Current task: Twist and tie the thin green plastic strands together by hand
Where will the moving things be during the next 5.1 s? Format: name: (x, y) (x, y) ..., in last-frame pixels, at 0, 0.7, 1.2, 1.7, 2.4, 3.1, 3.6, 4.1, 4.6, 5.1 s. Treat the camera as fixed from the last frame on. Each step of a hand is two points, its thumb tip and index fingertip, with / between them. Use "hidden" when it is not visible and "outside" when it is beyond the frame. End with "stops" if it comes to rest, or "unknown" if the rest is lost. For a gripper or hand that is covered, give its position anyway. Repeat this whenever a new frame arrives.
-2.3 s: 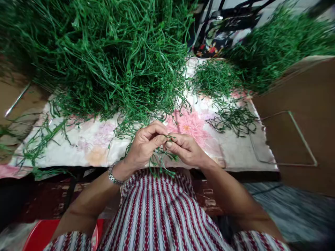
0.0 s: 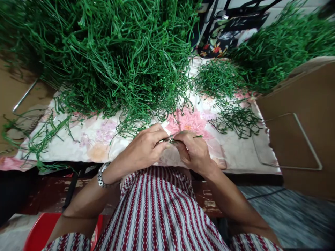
bunch of thin green plastic strands: (170, 141) (179, 206) (153, 152) (168, 147) (166, 147) (162, 151) (163, 159) (164, 150) (164, 149) (170, 152)
left hand: (167, 141)/(171, 143) (153, 200)/(152, 211) (166, 136)/(166, 138) (182, 126)/(181, 128) (170, 120)/(171, 123) (172, 124)/(170, 131) (176, 139)/(172, 144) (175, 128)/(172, 134) (169, 126)/(167, 130) (173, 127)/(175, 131)
right hand: (175, 143)/(171, 141) (195, 205)/(187, 210) (233, 121)/(241, 99) (172, 139)/(170, 124) (172, 135)/(172, 139) (165, 147)/(166, 144) (170, 154)/(167, 157) (190, 132)/(184, 135) (172, 154)/(172, 158) (238, 104)/(253, 85)

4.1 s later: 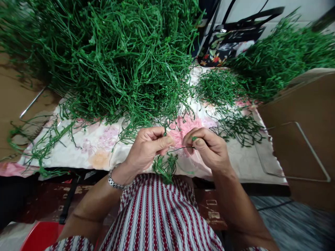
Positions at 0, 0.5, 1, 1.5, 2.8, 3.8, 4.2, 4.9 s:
bunch of thin green plastic strands: (165, 159) (165, 158) (171, 162) (171, 155) (169, 147) (174, 152) (171, 167) (167, 186)
left hand: (176, 138)/(173, 143) (169, 135)/(168, 139) (174, 137)/(175, 141) (180, 133)/(181, 122) (161, 146)/(161, 149) (169, 153)/(166, 157) (162, 170)/(152, 167) (160, 187)/(147, 184)
right hand: (191, 141)/(185, 144) (173, 163)/(173, 167) (237, 113)/(251, 95) (179, 141)/(179, 145) (181, 151)/(176, 135) (169, 153)/(169, 153) (166, 167)/(174, 173) (173, 184)/(184, 186)

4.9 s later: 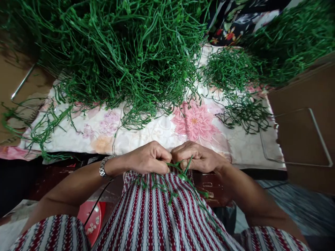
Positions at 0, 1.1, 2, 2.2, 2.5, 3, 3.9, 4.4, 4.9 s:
bunch of thin green plastic strands: (175, 169) (177, 174) (172, 138) (174, 134) (167, 137) (171, 138) (175, 141) (189, 137) (196, 134)
left hand: (167, 170)/(155, 168) (173, 175)/(155, 173) (169, 130)/(164, 138) (169, 130)/(168, 135) (171, 129)/(168, 134) (176, 131)/(172, 135) (184, 118)/(178, 123) (199, 121)/(192, 126) (206, 119)/(201, 126)
right hand: (182, 168)/(191, 170) (180, 170)/(187, 176) (195, 160)/(194, 144) (202, 188)/(200, 157) (167, 144)/(168, 127) (168, 150)/(174, 134) (179, 141)/(176, 143) (193, 150)/(187, 150) (200, 148)/(195, 146)

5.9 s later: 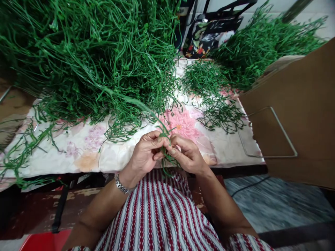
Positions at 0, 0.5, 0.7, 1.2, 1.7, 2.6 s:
bunch of thin green plastic strands: (165, 146) (157, 146) (160, 140) (161, 142) (165, 168) (147, 158)
left hand: (165, 138)/(164, 144) (159, 131)/(155, 135) (165, 129)/(163, 137) (163, 129)/(161, 136) (171, 156)/(167, 165) (145, 136)/(146, 145)
right hand: (170, 149)/(171, 152) (180, 149)/(178, 152) (195, 132)/(192, 130) (163, 148)/(162, 143) (165, 170)/(166, 171) (208, 128)/(208, 135)

